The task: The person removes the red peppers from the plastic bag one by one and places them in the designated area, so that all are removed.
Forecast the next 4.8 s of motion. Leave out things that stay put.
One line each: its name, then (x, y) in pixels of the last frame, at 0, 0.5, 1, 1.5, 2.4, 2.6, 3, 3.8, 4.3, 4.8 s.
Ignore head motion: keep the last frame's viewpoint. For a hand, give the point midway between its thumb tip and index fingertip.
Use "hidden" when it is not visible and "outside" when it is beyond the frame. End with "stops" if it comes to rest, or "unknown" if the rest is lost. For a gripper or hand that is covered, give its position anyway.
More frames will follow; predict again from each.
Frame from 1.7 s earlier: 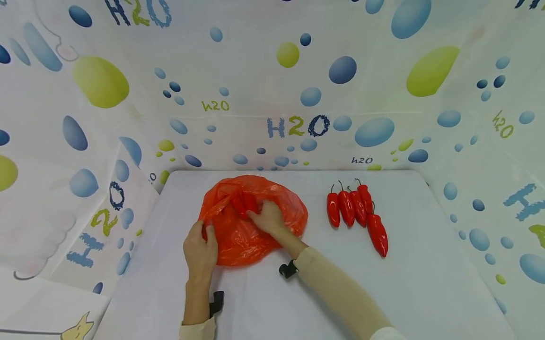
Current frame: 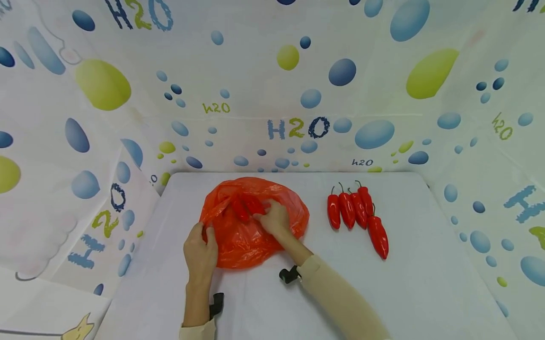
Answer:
red pepper: (254, 205) (252, 206) (253, 209) (254, 210) (261, 213) (262, 214) (266, 213) (278, 213) (292, 214) (304, 214)
right hand: (252, 209) (250, 211) (251, 215) (253, 216) (260, 219) (261, 220) (265, 221) (277, 222) (290, 223) (302, 223)

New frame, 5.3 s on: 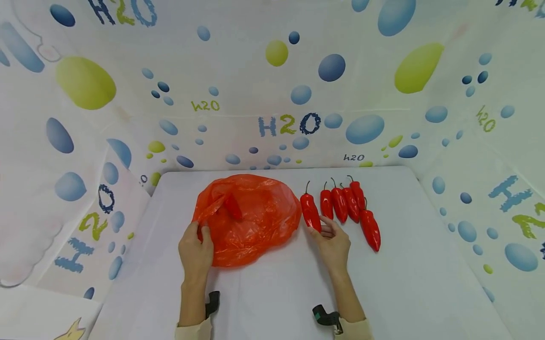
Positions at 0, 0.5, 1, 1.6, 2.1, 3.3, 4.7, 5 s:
red pepper: (310, 212) (323, 214) (332, 216) (346, 221) (353, 224) (362, 232) stops
right hand: (308, 222) (321, 223) (329, 226) (344, 229) (350, 233) (361, 239) (331, 229) (311, 223)

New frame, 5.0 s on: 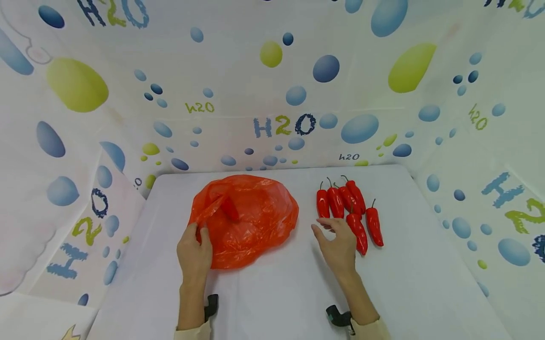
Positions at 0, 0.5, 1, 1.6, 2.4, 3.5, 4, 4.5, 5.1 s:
left hand: (197, 225) (195, 225) (191, 222) (188, 219) stops
right hand: (308, 223) (273, 214) (244, 216) (230, 213) (226, 213) (227, 214) (229, 211) (232, 213) (237, 217)

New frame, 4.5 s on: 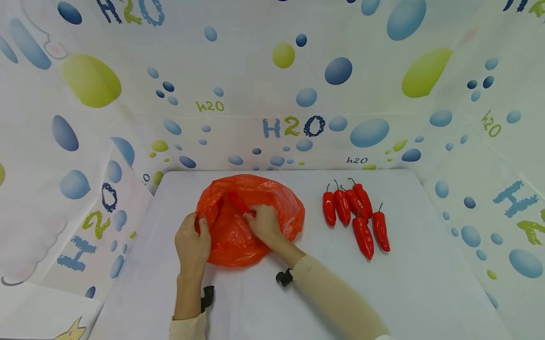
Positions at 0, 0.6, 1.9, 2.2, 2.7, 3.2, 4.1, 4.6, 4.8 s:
red pepper: (239, 204) (243, 209) (250, 211) (251, 211) (257, 213) (262, 213) (277, 212) (289, 213) (293, 213)
right hand: (238, 212) (243, 216) (250, 221) (253, 221) (257, 224) (264, 226) (278, 227) (289, 228) (292, 228)

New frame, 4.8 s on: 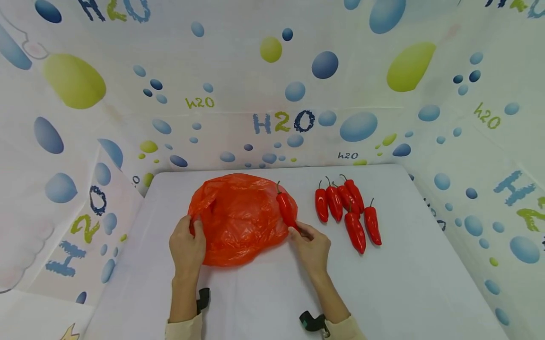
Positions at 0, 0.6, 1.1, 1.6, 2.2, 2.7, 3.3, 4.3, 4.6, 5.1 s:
red pepper: (286, 210) (301, 212) (314, 216) (323, 219) (334, 225) (339, 228) (346, 230) (343, 235) stops
right hand: (286, 224) (300, 227) (311, 230) (321, 234) (330, 239) (335, 242) (343, 243) (345, 239) (335, 228) (299, 219)

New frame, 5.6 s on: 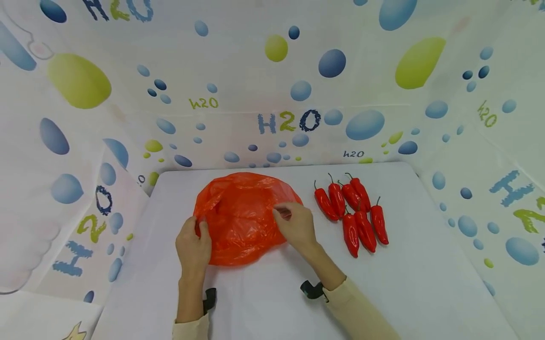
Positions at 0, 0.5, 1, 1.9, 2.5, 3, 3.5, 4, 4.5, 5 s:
red pepper: hidden hidden hidden hidden hidden hidden (227, 210) (234, 208) (242, 212) (250, 213)
right hand: (267, 209) (243, 210) (230, 211) (212, 219) (208, 223) (213, 217) (218, 215) (223, 216) (232, 221) (238, 221)

